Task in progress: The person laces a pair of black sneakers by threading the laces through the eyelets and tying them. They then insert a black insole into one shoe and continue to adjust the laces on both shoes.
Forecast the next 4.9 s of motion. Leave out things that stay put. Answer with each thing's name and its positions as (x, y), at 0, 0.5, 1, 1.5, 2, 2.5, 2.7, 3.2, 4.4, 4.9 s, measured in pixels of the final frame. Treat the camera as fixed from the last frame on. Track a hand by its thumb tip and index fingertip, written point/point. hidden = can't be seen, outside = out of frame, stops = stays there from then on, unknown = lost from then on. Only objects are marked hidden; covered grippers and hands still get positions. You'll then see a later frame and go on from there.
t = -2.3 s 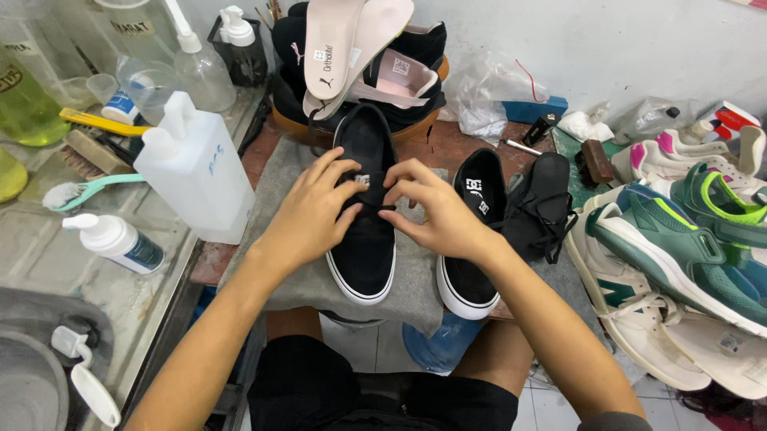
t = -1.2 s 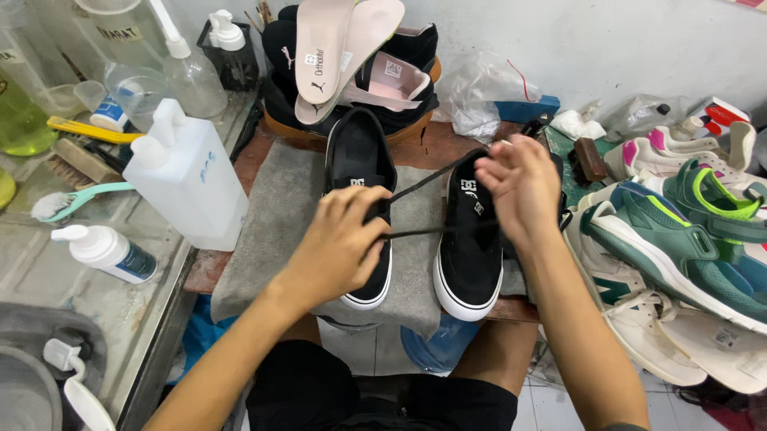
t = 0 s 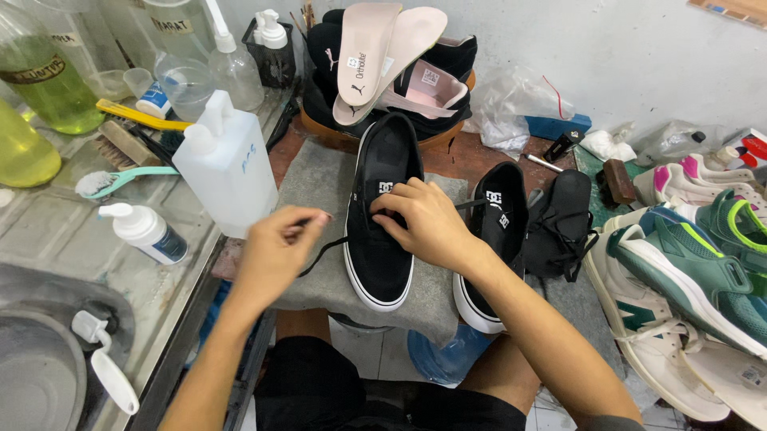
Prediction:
black shoelace: (339, 242) (355, 217) (379, 215) (441, 191) (447, 195) (457, 201) (455, 202) (422, 219) (381, 196) (426, 210)
left hand: (323, 216)/(327, 213) (347, 216)/(346, 214) (342, 210)/(371, 184) (355, 223)/(369, 214) (362, 219)/(367, 218) (355, 222)/(379, 206) (359, 222)/(377, 209) (392, 212)/(408, 209) (298, 128)/(299, 124) (418, 217)/(423, 204)
right hand: (376, 215)/(375, 213) (372, 217)/(368, 212) (379, 214)/(380, 212) (577, 126)/(570, 126) (578, 136)/(571, 135) (665, 125)/(664, 134) (622, 133)/(622, 138) (430, 209)/(426, 203) (418, 217)/(410, 192) (434, 176)/(447, 180)

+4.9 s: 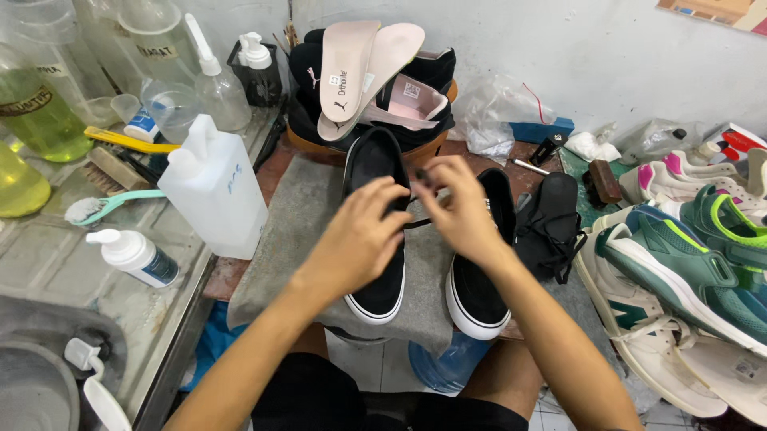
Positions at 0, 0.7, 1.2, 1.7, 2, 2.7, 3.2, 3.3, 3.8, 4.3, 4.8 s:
black shoelace: (410, 223) (349, 250) (301, 232) (316, 241) (322, 258) (334, 237) (335, 235) (336, 233) (366, 226) (399, 217) (410, 215)
left hand: (401, 230)/(405, 217) (296, 286)/(318, 276) (164, 228)/(88, 213) (234, 224)/(232, 206) (300, 213)/(301, 204) (342, 219)/(332, 215) (347, 217)/(338, 215) (349, 220)/(340, 217) (342, 230)/(338, 226) (338, 230)/(339, 225) (359, 233)/(375, 200)
right hand: (415, 188)/(428, 192) (397, 203)/(393, 191) (375, 213)/(371, 214) (371, 218)/(370, 219) (370, 214)/(366, 216) (362, 220)/(358, 213) (359, 221)/(354, 211) (359, 222)/(355, 212) (381, 207)/(383, 205) (477, 173)/(476, 165) (523, 174)/(519, 170)

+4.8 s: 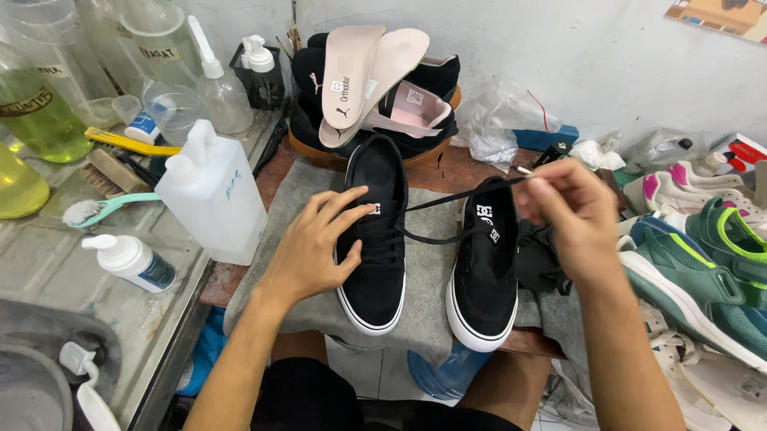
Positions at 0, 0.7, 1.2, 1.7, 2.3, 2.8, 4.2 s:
black shoelace: (410, 225) (368, 238) (373, 239) (406, 234) (420, 231) (420, 235) (413, 237)
left hand: (358, 242)/(374, 209) (348, 216)/(368, 207) (346, 216)/(363, 213) (391, 224)/(387, 223) (406, 232)/(403, 230) (406, 216)/(410, 206) (395, 217)/(398, 208)
right hand: (527, 186)/(523, 182) (374, 250)/(380, 227) (385, 229)/(393, 231) (423, 217)/(426, 200) (463, 202)/(457, 193) (431, 217)/(435, 209) (408, 218)/(411, 209)

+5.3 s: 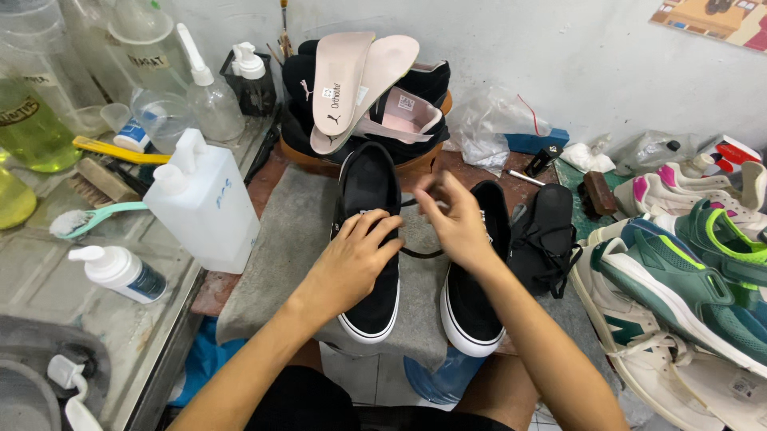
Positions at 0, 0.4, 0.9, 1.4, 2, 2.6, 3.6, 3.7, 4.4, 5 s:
black shoelace: (405, 245) (384, 252) (330, 237) (337, 249) (355, 243) (369, 242) (371, 243) (370, 243) (365, 251) (363, 256)
left hand: (380, 250)/(398, 245) (368, 255)/(385, 257) (257, 233)/(231, 218) (313, 226)/(319, 219) (335, 225)/(339, 218) (331, 224)/(350, 207) (344, 226)/(344, 224) (343, 228)/(343, 224) (323, 227)/(343, 216) (352, 272)/(349, 269)
right hand: (415, 197)/(415, 194) (419, 206)/(418, 197) (365, 221)/(361, 221) (362, 222)/(356, 219) (355, 225)/(351, 217) (396, 182)/(392, 180) (402, 181)/(398, 180) (403, 176)/(398, 175) (380, 230)/(372, 216) (378, 267)/(386, 264)

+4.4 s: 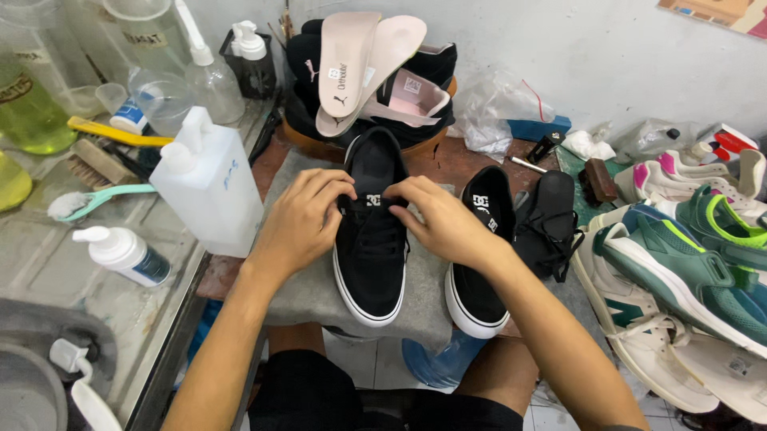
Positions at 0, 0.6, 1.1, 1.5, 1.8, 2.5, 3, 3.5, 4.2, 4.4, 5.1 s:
left hand: (334, 206)/(355, 194) (363, 251)/(359, 248) (369, 238)/(361, 232) (375, 227)/(372, 218) (360, 226)/(351, 221) (352, 216)/(352, 195) (376, 165)/(375, 166) (372, 160)/(376, 143) (364, 136)/(364, 119) (365, 165)/(369, 142) (365, 251)/(361, 250)
right hand: (392, 209)/(383, 194) (389, 247)/(397, 244) (395, 236)/(402, 234) (393, 226)/(396, 223) (407, 222)/(410, 220) (408, 211)/(413, 202) (397, 188)/(402, 189) (410, 140)/(411, 139) (391, 203)/(392, 200) (404, 201)/(401, 201) (393, 249)/(397, 244)

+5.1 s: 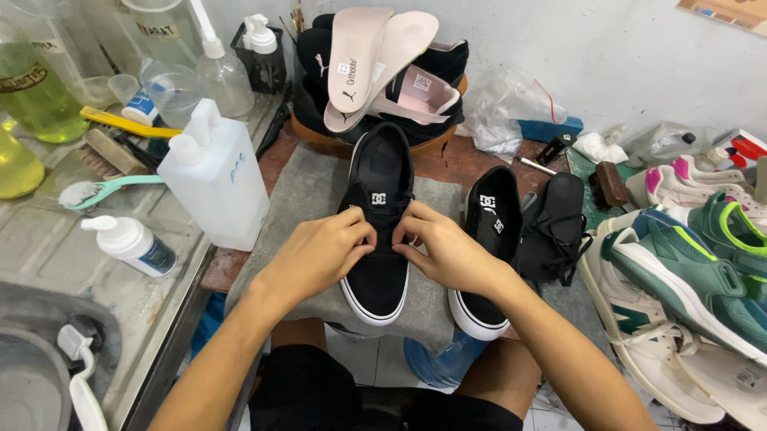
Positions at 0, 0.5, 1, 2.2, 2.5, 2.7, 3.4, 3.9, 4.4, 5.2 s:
black sneaker with white sole: (376, 225) (379, 226) (377, 226) (378, 225) (377, 226) (379, 228) (380, 225) (401, 236) (341, 288) (355, 259)
black shoelace: (382, 227) (385, 231) (383, 230) (382, 227) (383, 228) (386, 230) (387, 230) (414, 240) (353, 286) (362, 258)
left hand: (368, 250)/(365, 248) (367, 242)/(364, 239) (365, 229)/(360, 228) (370, 157)/(372, 157) (379, 159)/(383, 142) (383, 185)/(384, 175) (390, 195)/(390, 192) (400, 202)/(394, 204) (392, 237)/(351, 242) (398, 220)/(361, 219)
right hand: (396, 248)/(401, 244) (400, 235)/(403, 232) (402, 223)/(405, 220) (403, 195)/(397, 192) (410, 164)/(409, 170) (415, 150)/(413, 151) (414, 204)/(406, 177) (468, 287)/(462, 250) (518, 314)/(505, 303) (544, 271)/(544, 255)

